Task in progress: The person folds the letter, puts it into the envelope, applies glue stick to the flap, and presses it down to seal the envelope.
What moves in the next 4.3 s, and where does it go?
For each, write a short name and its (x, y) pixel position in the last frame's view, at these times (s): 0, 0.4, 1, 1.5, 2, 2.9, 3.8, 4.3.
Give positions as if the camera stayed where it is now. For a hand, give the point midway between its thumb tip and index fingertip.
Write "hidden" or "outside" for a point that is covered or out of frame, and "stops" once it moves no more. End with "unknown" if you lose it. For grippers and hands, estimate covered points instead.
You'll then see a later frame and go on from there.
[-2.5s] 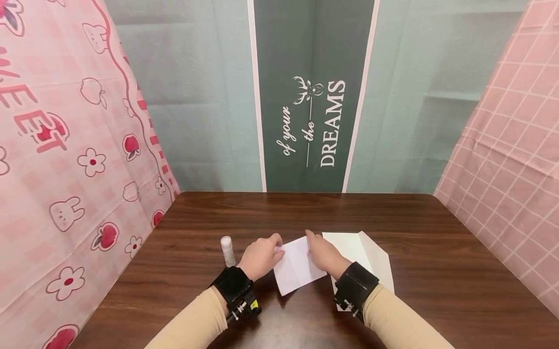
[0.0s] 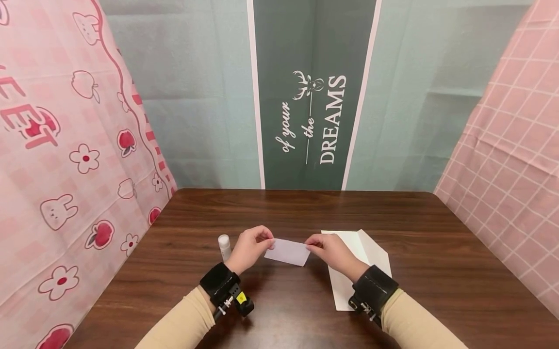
left hand: (279, 243) (278, 256) (277, 269) (283, 265) (295, 263) (297, 255) stops
right hand: (311, 250) (315, 256) (315, 267) (307, 264) (301, 266) (297, 261) (295, 258) (294, 258)

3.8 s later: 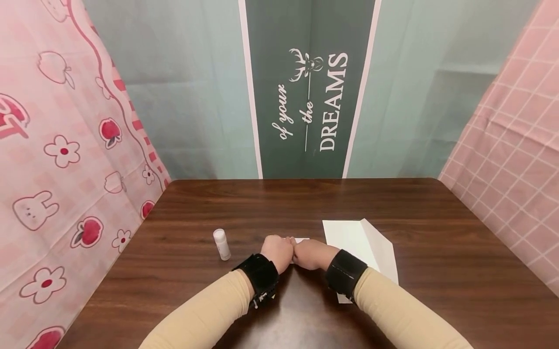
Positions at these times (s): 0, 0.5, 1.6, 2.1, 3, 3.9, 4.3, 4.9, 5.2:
left hand: (295, 248) (293, 248) (290, 254) (290, 254) (288, 258) (288, 257) (286, 261) stops

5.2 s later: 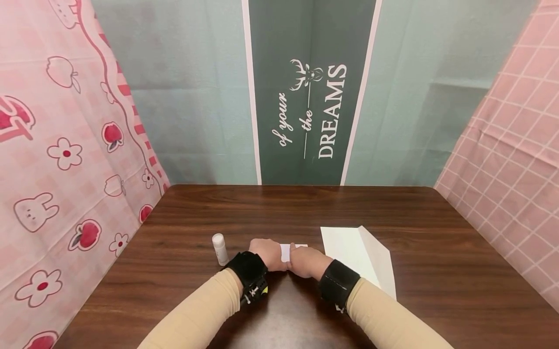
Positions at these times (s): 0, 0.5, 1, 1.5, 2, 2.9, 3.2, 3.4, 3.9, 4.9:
right hand: (295, 258) (297, 259) (299, 259) (301, 259) (302, 263) (319, 255) (330, 254) (339, 251) (354, 248) (384, 253)

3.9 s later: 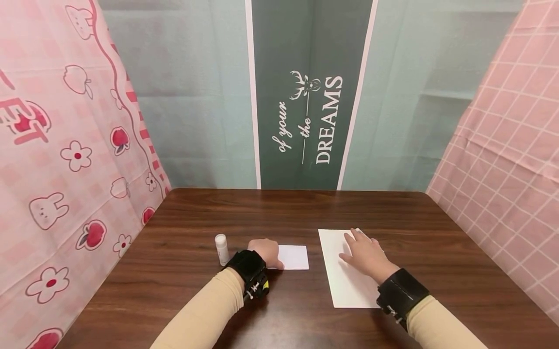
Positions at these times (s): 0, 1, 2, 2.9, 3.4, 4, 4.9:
folded white paper letter: (290, 257) (290, 257) (290, 257) (299, 261) (301, 262) stops
white envelope: (354, 266) (354, 266) (353, 267) (355, 266) (350, 254) (330, 254) (295, 257)
left hand: (282, 269) (282, 270) (282, 269) (289, 266) (289, 261) (274, 256) (307, 281)
right hand: (350, 248) (379, 253) (386, 262) (383, 269) (376, 257) (355, 255) (317, 260)

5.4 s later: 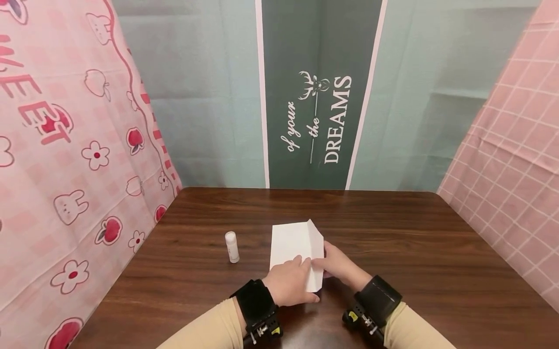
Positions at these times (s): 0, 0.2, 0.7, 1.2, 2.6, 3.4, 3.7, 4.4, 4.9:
folded white paper letter: (312, 256) (312, 256) (312, 256) (318, 261) (346, 254) (354, 248) stops
left hand: (319, 286) (319, 285) (315, 278) (311, 277) (321, 290) (324, 292) (318, 294) (314, 293) (313, 294)
right hand: (318, 257) (316, 257) (314, 255) (321, 259) (361, 264) (329, 275) (323, 282) stops

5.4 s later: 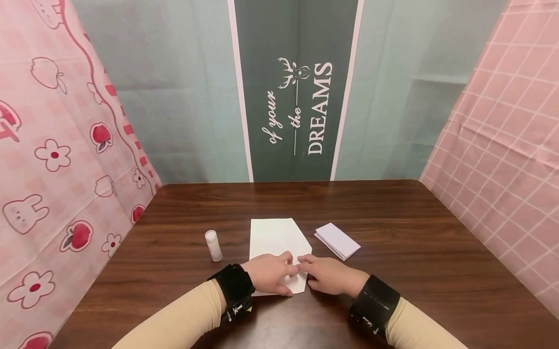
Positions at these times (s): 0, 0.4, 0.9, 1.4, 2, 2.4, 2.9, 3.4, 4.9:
left hand: (297, 291) (297, 291) (296, 292) (297, 293) (296, 294) (297, 294) (303, 287) (304, 288) (312, 291)
right hand: (309, 280) (308, 280) (309, 280) (310, 281) (308, 281) (309, 282) (310, 279) (311, 272) (344, 231)

